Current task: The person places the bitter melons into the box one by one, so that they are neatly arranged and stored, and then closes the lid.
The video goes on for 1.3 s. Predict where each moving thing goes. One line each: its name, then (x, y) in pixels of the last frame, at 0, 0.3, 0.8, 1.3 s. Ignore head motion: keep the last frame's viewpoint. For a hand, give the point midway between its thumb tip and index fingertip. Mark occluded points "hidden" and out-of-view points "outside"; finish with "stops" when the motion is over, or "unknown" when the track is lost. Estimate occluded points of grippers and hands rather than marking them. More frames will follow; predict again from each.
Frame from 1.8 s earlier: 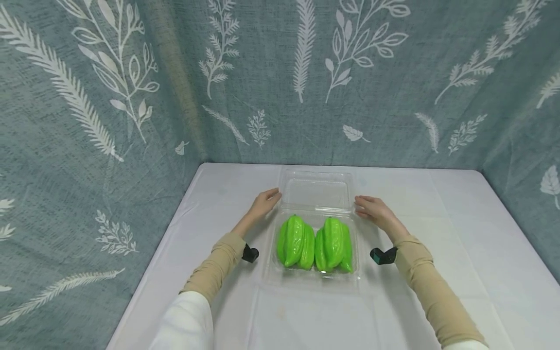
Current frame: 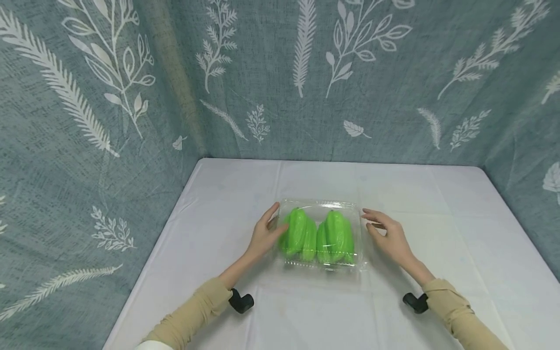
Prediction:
clear plastic clamshell box of green melons: (319, 236) (325, 220) stops
left hand: (272, 212) (278, 198) (269, 204) (276, 238)
right hand: (351, 219) (355, 229) (353, 244) (352, 244)

